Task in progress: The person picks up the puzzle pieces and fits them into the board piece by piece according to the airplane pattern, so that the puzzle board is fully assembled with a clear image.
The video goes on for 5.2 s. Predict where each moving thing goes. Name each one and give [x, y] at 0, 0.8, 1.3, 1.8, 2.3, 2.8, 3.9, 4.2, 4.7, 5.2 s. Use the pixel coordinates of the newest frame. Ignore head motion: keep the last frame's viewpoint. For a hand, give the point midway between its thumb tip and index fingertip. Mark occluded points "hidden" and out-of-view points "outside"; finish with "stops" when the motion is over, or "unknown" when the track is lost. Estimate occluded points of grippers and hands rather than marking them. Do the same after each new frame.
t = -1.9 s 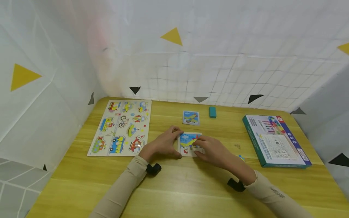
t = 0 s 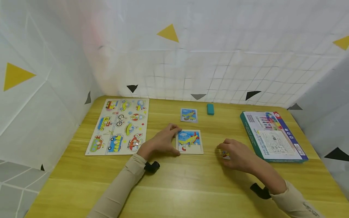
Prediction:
puzzle piece with airplane wheel: [225, 154] [226, 155] [225, 155] [226, 155] [224, 154] [217, 151] [200, 149] [197, 148] [192, 148] [188, 148]
right hand: [223, 156] [225, 156] [226, 156] [227, 156] [224, 155] [217, 153] [202, 152] [199, 151] [195, 151] [191, 151]

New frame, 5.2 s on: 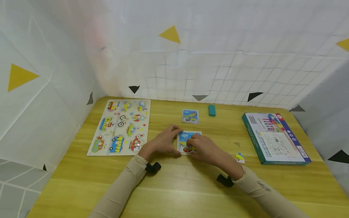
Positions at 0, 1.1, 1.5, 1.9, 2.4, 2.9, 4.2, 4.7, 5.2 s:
yellow and blue puzzle piece: [240, 158] [240, 158] [240, 158] [240, 157] [240, 156] [240, 156] [232, 152] [224, 150] [216, 149]
right hand: [192, 152] [191, 152] [190, 152] [201, 147] [220, 150] [236, 155] [233, 155] [224, 153] [217, 152]

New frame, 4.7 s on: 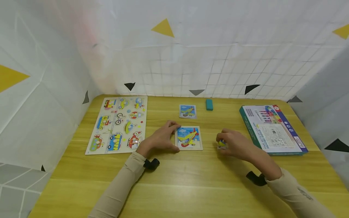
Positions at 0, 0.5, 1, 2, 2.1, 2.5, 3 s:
yellow and blue puzzle piece: [222, 144] [214, 143] [209, 142] [198, 142] [197, 142] [195, 142] [195, 143]
right hand: [222, 147] [215, 147] [210, 146] [198, 146] stops

